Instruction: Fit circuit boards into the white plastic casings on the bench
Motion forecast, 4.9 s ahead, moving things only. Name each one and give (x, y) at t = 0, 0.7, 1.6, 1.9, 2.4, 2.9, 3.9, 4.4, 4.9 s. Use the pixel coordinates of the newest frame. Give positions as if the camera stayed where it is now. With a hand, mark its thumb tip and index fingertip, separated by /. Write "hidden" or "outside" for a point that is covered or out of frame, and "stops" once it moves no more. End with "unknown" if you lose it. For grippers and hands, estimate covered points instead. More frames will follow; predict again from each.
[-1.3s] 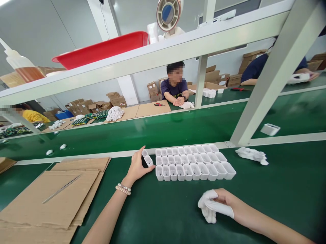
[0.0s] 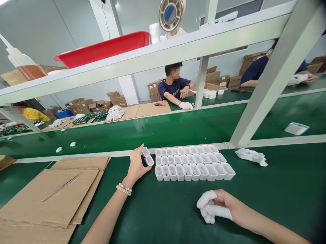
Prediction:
white plastic casing: (145, 152) (144, 152) (144, 149) (139, 139) (139, 139) (148, 137) (137, 156) stops
left hand: (151, 163)/(144, 145) (146, 161)/(142, 147) (147, 159)/(143, 145) (148, 159)/(145, 149) (142, 155)/(141, 150) (147, 142)/(148, 133) (139, 159)/(134, 148) (140, 160)/(138, 151) (140, 160)/(138, 152)

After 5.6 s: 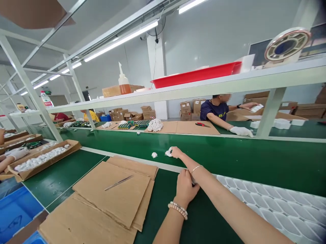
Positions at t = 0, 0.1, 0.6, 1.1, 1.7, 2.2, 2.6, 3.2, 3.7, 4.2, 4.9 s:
white plastic casing: (193, 180) (196, 178) (245, 164) (323, 181) (318, 183) (308, 182) (288, 175) (259, 168) (241, 163) (252, 172) (303, 178)
white plastic casing: (212, 183) (212, 183) (212, 183) hidden hidden hidden hidden hidden (214, 181) (197, 165) (232, 175)
circuit board with white cap: (168, 153) (172, 153) (286, 158) outside outside outside (313, 175) (280, 167) hidden hidden hidden
circuit board with white cap: (154, 155) (154, 155) (154, 155) (154, 155) (154, 155) (154, 155) (154, 155) (154, 155) (154, 155) (154, 155) (231, 161)
left hand: (199, 183)/(194, 174) (199, 184)/(195, 175) (231, 171)/(236, 157) (249, 179)/(273, 165) (252, 183)/(271, 166) (259, 185)/(274, 168) (253, 180)/(260, 161) (238, 178)/(235, 153) (217, 193)/(216, 181) (201, 170)/(198, 161) (238, 187)/(243, 164)
right hand: (167, 153)/(168, 152) (169, 151)/(170, 151) (267, 171)/(257, 155) (325, 204)/(307, 178) (319, 201)/(295, 175) (303, 198)/(284, 166) (291, 197)/(267, 179) (253, 173)/(245, 160) (236, 160)/(237, 161) (250, 168)/(252, 169) (224, 159)/(224, 159)

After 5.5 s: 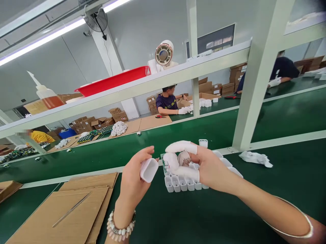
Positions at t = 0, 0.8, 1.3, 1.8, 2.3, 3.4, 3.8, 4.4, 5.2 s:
white plastic casing: (149, 170) (169, 167) (167, 164) (166, 166) (162, 164) (165, 148) (169, 150) stops
circuit board with white cap: (170, 163) hidden (182, 161) (176, 164) (165, 164) (164, 148) (169, 148) stops
left hand: (154, 163)/(153, 157) (158, 163)/(161, 152) (156, 163)/(161, 151) (157, 164)/(163, 152) (162, 166)/(160, 153) (155, 152)/(150, 151) (152, 162)/(145, 158) (149, 168)/(147, 164) (149, 169)/(148, 165)
right hand: (175, 173)/(167, 153) (183, 178)/(172, 167) (184, 173)/(172, 162) (180, 174)/(174, 156) (167, 184)/(159, 165) (203, 199)/(202, 202) unknown

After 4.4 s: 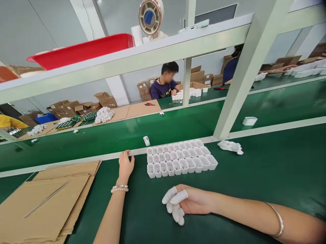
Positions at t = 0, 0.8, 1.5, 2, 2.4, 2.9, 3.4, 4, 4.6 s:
left hand: (132, 156)/(131, 152) (133, 157)/(132, 152) (133, 157)/(132, 152) (133, 157)/(132, 152) (133, 157)/(133, 153) (134, 156)/(133, 156) (139, 155)/(137, 163) (144, 157)/(146, 150) (141, 147)/(145, 150)
right hand: (173, 204)/(164, 204) (175, 203)/(165, 200) (179, 207)/(167, 201) (181, 208)/(176, 201) (179, 207)/(175, 203) (178, 207)/(173, 205) (175, 202)/(169, 200) (172, 186)/(162, 178) (171, 184)/(161, 180)

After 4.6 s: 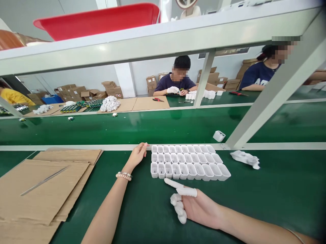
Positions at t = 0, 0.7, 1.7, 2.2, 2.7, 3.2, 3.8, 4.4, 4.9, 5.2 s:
left hand: (147, 144)/(150, 147) (149, 145)/(154, 148) (149, 144)/(154, 147) (149, 145)/(154, 147) (150, 145)/(153, 148) (150, 145)/(153, 148) (149, 145)/(153, 149) (152, 148)/(153, 150) (147, 149)/(144, 155) (147, 150)/(144, 155)
right hand: (178, 190)/(165, 182) (175, 189)/(166, 179) (169, 197)/(157, 184) (167, 195)/(159, 179) (171, 198)/(157, 191) (170, 196)/(160, 198) (172, 226)/(163, 210) (171, 224)/(162, 209) (172, 223)/(176, 218) (173, 223)/(177, 218)

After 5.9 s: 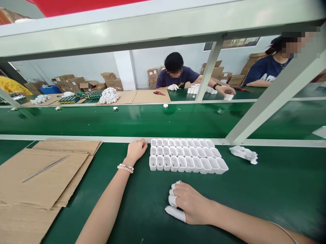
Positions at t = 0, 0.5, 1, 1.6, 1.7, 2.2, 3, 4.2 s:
left hand: (146, 143)/(143, 147) (146, 143)/(143, 147) (146, 143)/(143, 147) (146, 143)/(143, 147) (146, 143)/(143, 147) (146, 143)/(143, 147) (146, 141)/(143, 147) (148, 145)/(150, 137)
right hand: (168, 208)/(180, 209) (168, 208)/(180, 209) (168, 207)/(180, 209) (168, 208)/(180, 209) (168, 209)/(180, 209) (168, 208)/(180, 209) (168, 209)/(180, 208) (169, 187)/(156, 170)

